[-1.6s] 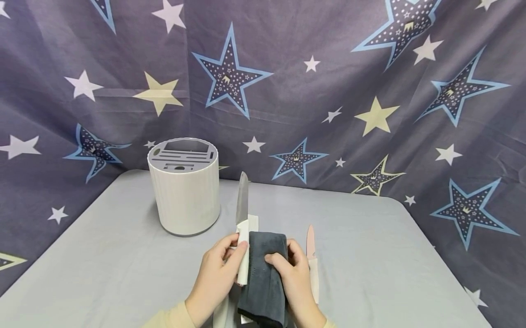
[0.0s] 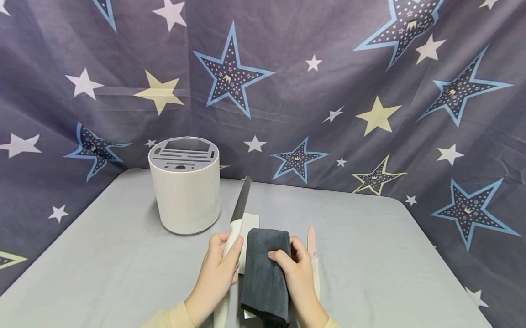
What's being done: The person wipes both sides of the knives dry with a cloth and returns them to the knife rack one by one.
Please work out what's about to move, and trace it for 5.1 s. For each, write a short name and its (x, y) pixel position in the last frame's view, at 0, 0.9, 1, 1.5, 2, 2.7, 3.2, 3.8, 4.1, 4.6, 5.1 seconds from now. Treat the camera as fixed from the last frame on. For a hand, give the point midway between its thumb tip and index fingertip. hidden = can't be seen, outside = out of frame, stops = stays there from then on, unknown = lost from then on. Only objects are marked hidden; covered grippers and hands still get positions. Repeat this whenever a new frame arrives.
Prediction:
white-handled knife with steel blade: (236, 226) (256, 235) (257, 235) (258, 245) (254, 244) (248, 240) (251, 242) (255, 246) stops
dark gray cloth: (265, 274) (271, 263) (272, 263) (273, 268) (272, 274) (265, 281) (267, 280) (273, 272) stops
left hand: (232, 235) (249, 245) (252, 246) (256, 254) (253, 252) (247, 250) (248, 251) (252, 254) (254, 255) (251, 255) (249, 254)
right hand: (266, 247) (272, 235) (272, 234) (267, 239) (264, 246) (260, 255) (262, 252) (267, 241) (271, 236) (269, 237) (268, 240)

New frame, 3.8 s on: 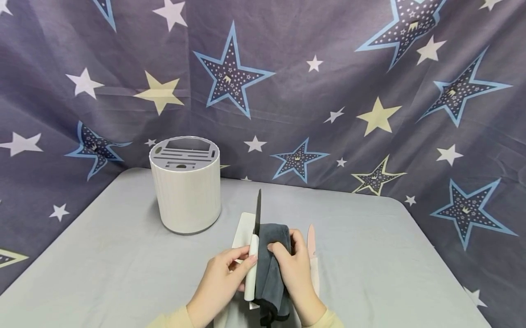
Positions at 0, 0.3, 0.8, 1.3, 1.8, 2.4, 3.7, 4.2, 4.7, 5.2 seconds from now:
white-handled knife with steel blade: (255, 243) (256, 245) (255, 245) (254, 244) (251, 242) (249, 238) (245, 235) (253, 240) (256, 244) (260, 245)
dark gray cloth: (272, 270) (275, 265) (274, 265) (273, 267) (270, 271) (267, 275) (262, 280) (267, 276) (273, 273) (277, 270)
left hand: (251, 251) (253, 253) (250, 253) (249, 252) (246, 249) (244, 246) (244, 243) (250, 249) (254, 253) (255, 256)
right hand: (267, 239) (270, 234) (269, 235) (268, 238) (266, 240) (262, 246) (257, 254) (263, 248) (267, 243) (271, 239)

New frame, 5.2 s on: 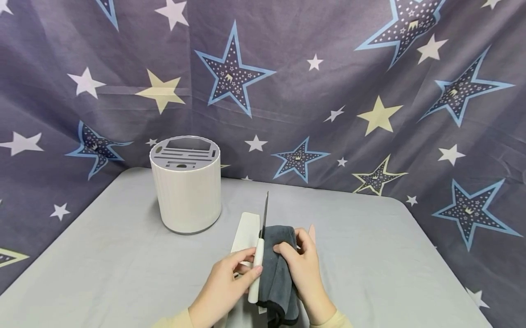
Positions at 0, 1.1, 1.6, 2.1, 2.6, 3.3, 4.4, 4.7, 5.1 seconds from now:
white-handled knife with steel blade: (261, 246) (255, 235) (254, 233) (251, 223) (239, 193) (216, 178) (188, 146) (181, 145) (165, 136)
dark gray cloth: (278, 272) (268, 276) (266, 275) (268, 275) (270, 275) (281, 270) (312, 257) stops
left hand: (255, 257) (251, 244) (248, 243) (243, 234) (226, 212) (196, 187) (166, 141) (157, 132) (138, 119)
right hand: (272, 240) (265, 248) (265, 246) (266, 247) (267, 248) (281, 239) (311, 231) stops

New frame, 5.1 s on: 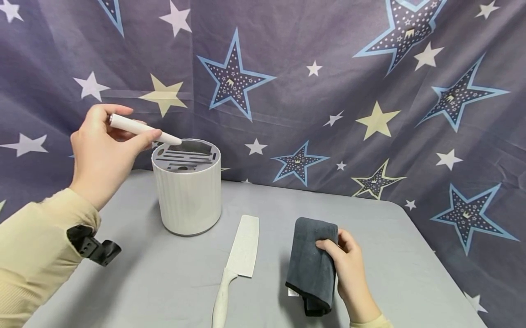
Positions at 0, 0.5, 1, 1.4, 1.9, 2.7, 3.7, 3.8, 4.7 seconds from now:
white-handled knife with steel blade: (168, 138) (165, 140) (178, 144) (189, 143) (192, 149) stops
dark gray cloth: (312, 262) (312, 264) (311, 266) (310, 265) (321, 262) (335, 257) (341, 255) stops
left hand: (142, 122) (145, 118) (164, 118) (180, 117) (182, 127) (184, 132) (223, 194) (229, 203) (288, 266)
right hand: (312, 236) (312, 238) (310, 240) (310, 239) (321, 236) (336, 232) (344, 232) stops

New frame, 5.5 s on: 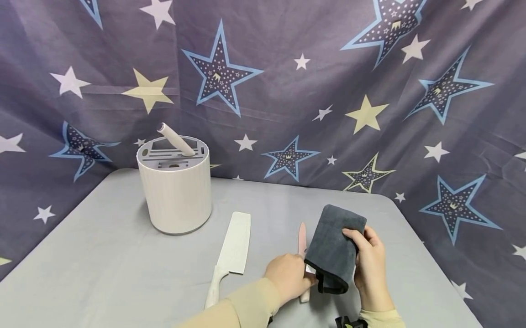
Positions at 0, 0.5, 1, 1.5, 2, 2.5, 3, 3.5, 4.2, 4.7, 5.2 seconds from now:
dark gray cloth: (334, 247) (334, 247) (331, 247) (328, 246) (324, 244) (313, 239) (302, 234) (295, 232) (295, 227) (303, 219) (305, 214)
small pink-bladed knife: (302, 256) (299, 256) (285, 247) (277, 232) (271, 228) (269, 231) (271, 236) (266, 239) (268, 238) (271, 235) (272, 235)
left hand: (300, 276) (293, 278) (276, 254) (266, 243) (262, 249) (260, 254) (263, 255) (264, 253) (265, 254) (264, 256) (264, 258)
right hand: (338, 225) (338, 225) (334, 225) (329, 226) (321, 226) (307, 229) (295, 227) (272, 235) (278, 230) (287, 218) (289, 214)

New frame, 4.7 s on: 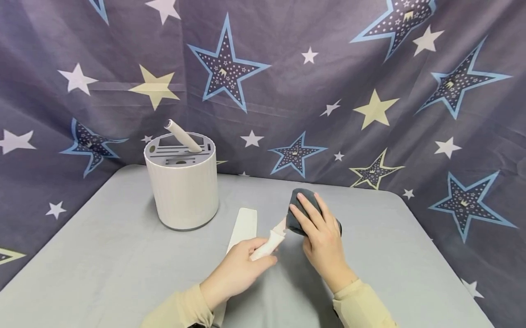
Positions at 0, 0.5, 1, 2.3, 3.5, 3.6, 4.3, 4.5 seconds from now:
dark gray cloth: (311, 216) (313, 211) (303, 218) (311, 216) (296, 225) (296, 225) (302, 220) (309, 216)
left hand: (272, 254) (271, 256) (270, 250) (271, 259) (268, 257) (268, 257) (269, 258) (266, 264)
right hand: (294, 216) (296, 211) (286, 221) (295, 215) (279, 227) (279, 227) (285, 221) (293, 216)

